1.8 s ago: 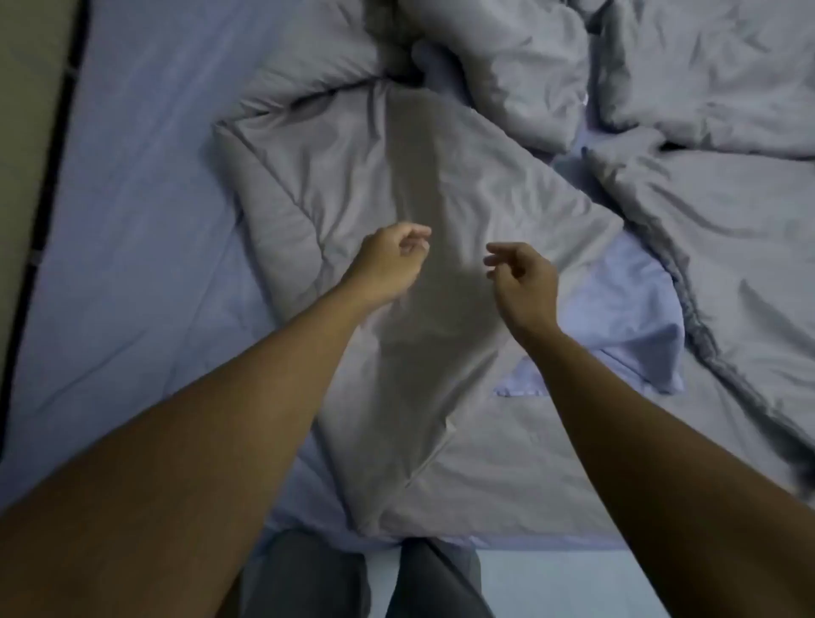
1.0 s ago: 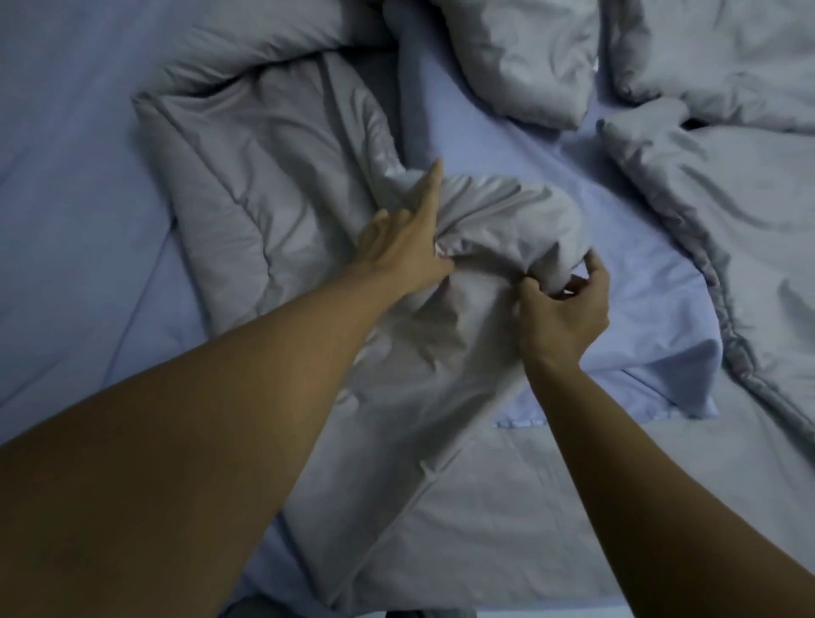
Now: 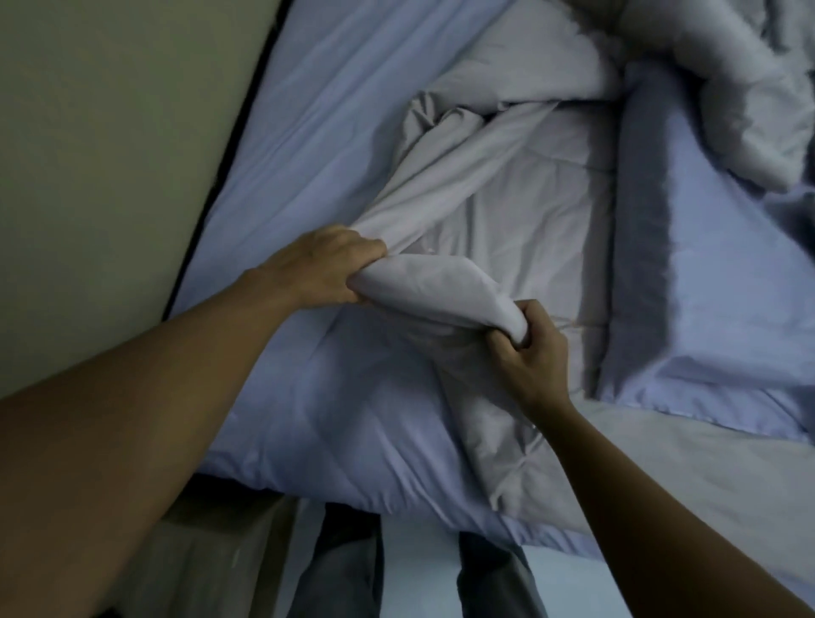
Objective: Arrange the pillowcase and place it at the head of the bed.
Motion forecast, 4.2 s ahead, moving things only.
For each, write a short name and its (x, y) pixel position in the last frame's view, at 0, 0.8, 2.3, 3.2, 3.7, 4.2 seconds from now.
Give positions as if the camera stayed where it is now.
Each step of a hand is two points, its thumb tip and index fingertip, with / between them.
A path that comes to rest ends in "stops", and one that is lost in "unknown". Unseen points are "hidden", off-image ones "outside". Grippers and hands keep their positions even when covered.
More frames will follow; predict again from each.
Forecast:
grey quilted comforter: (509, 242) (441, 286) (493, 250) stops
left hand: (371, 303)/(368, 271) (163, 324)/(180, 318) (341, 414)/(351, 396) outside outside outside
right hand: (495, 331)/(505, 326) (244, 423)/(235, 386) (430, 445)/(419, 430) outside outside outside

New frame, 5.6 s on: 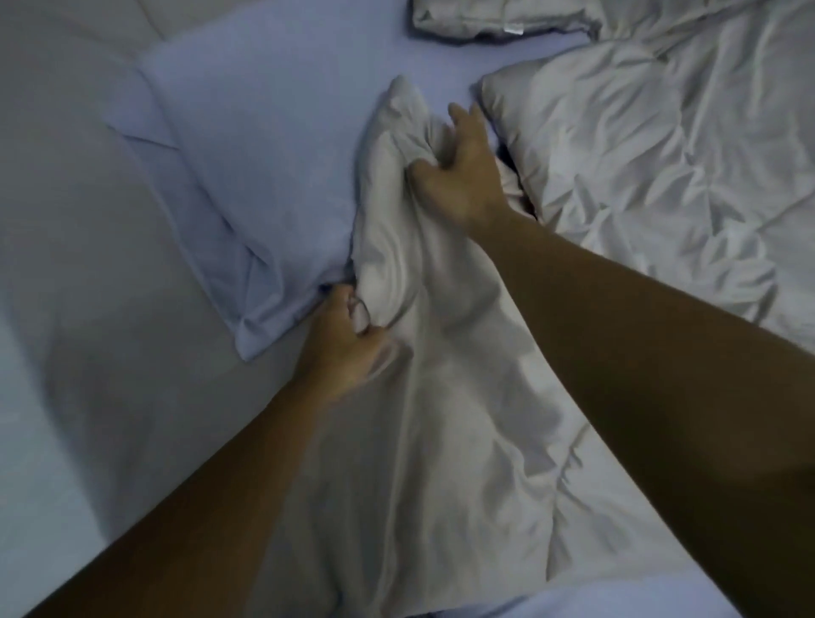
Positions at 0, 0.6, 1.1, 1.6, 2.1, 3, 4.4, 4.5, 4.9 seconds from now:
grey quilted comforter: (458, 331) (449, 273) (447, 297) (449, 347) (463, 445) (405, 228) stops
left hand: (379, 323)/(365, 291) (343, 486)/(358, 448) outside outside outside outside outside outside outside
right hand: (415, 168)/(450, 117) (501, 415)/(526, 390) outside outside outside outside outside outside outside

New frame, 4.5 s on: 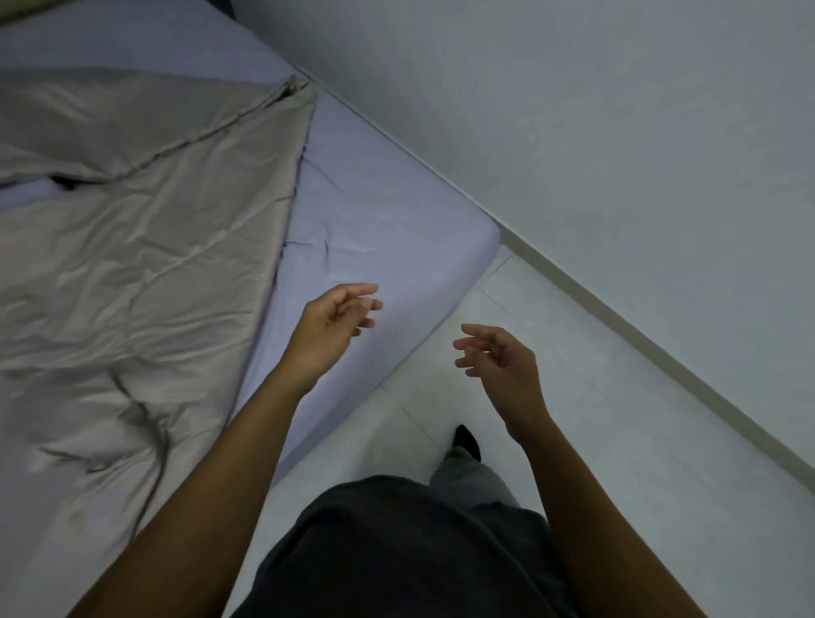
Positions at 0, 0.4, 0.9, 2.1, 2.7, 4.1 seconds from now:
grey quilted comforter: (127, 293) (127, 293) (127, 293) (127, 293) (181, 348) (157, 298)
left hand: (364, 302)/(376, 289) (418, 223)/(421, 213) (332, 128)/(334, 119) (83, 245)/(66, 243) (118, 284)/(82, 314) (341, 242)/(323, 244)
right hand: (473, 351)/(465, 332) (513, 228)/(501, 215) (408, 116)/(395, 112) (108, 195)/(94, 201) (113, 230)/(100, 227) (398, 154)/(385, 154)

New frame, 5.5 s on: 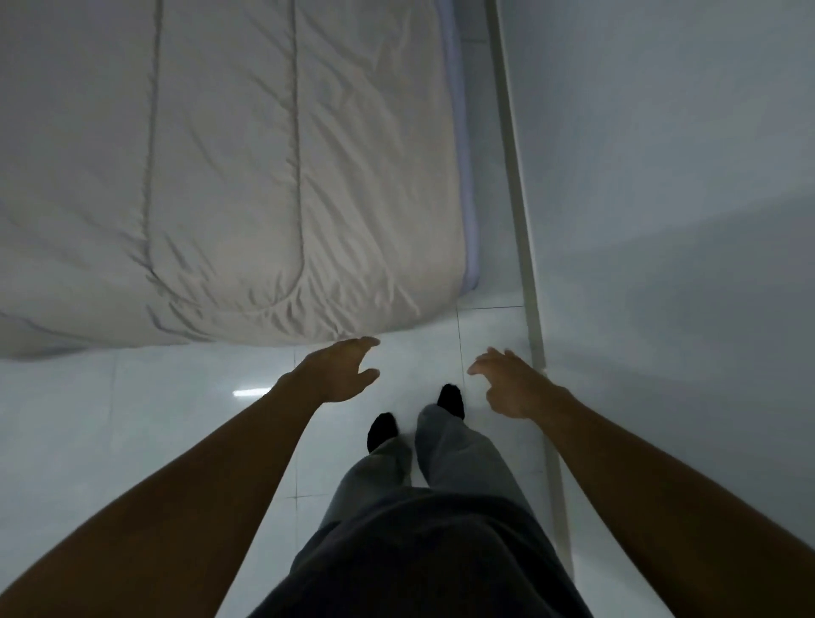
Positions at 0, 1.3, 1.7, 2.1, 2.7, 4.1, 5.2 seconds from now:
grey quilted comforter: (229, 153) (229, 153) (229, 153) (229, 153) (229, 153) (229, 153) (174, 63)
left hand: (376, 370)/(374, 339) outside outside outside outside outside outside
right hand: (496, 392)/(471, 366) outside outside outside outside outside outside

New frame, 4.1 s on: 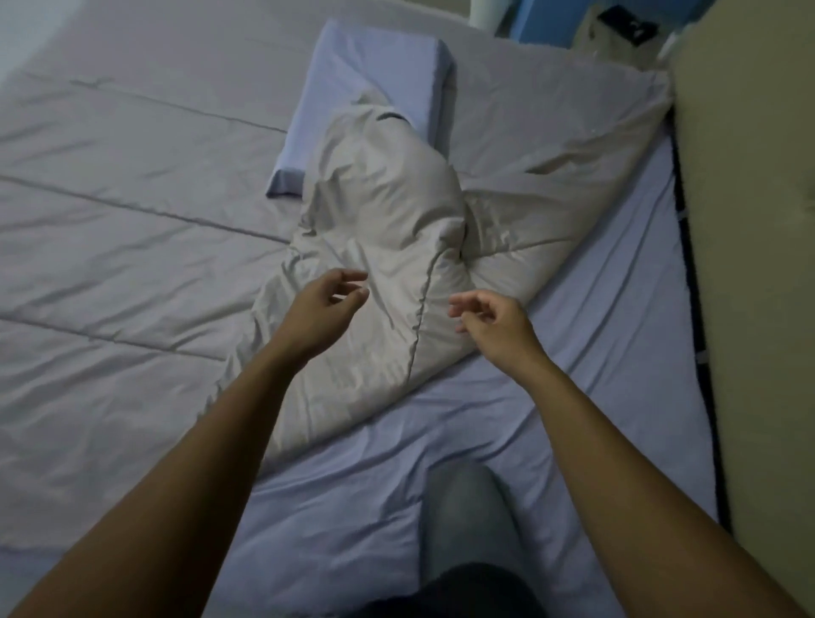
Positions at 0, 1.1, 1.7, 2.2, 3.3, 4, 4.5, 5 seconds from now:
grey quilted comforter: (267, 229) (315, 250) (320, 248) (375, 286) (526, 384) (650, 447) (659, 474) (675, 483)
left hand: (365, 288)/(366, 274) (365, 297)/(337, 291) (412, 362)/(385, 320) (520, 498)/(482, 443) outside/(631, 599) (680, 564)/(694, 538) (677, 545)/(700, 503) (709, 537)/(721, 511)
right hand: (468, 316)/(446, 306) (405, 193)/(415, 190) (474, 250)/(480, 227) (600, 399)/(608, 370) outside outside (715, 602)/(727, 606) outside

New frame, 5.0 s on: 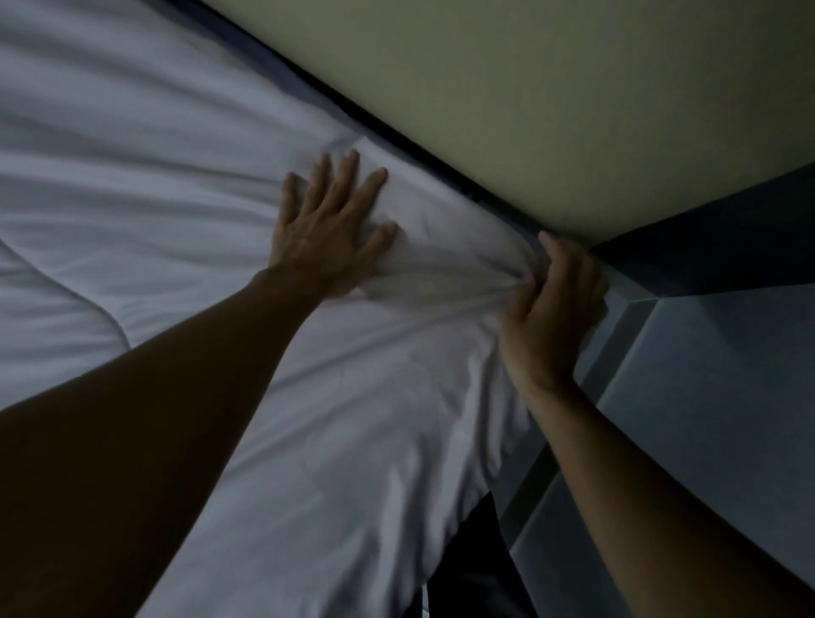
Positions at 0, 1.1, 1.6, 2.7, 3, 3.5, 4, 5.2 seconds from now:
grey quilted comforter: (242, 255) (277, 248) (281, 230) (11, 365) (11, 365) (11, 365) (11, 365) outside
left hand: (394, 223)/(380, 165) (398, 243)/(400, 202) (388, 173)/(391, 165) outside outside outside outside outside
right hand: (532, 281)/(548, 237) (500, 307)/(509, 262) (583, 288)/(578, 279) outside outside outside outside outside

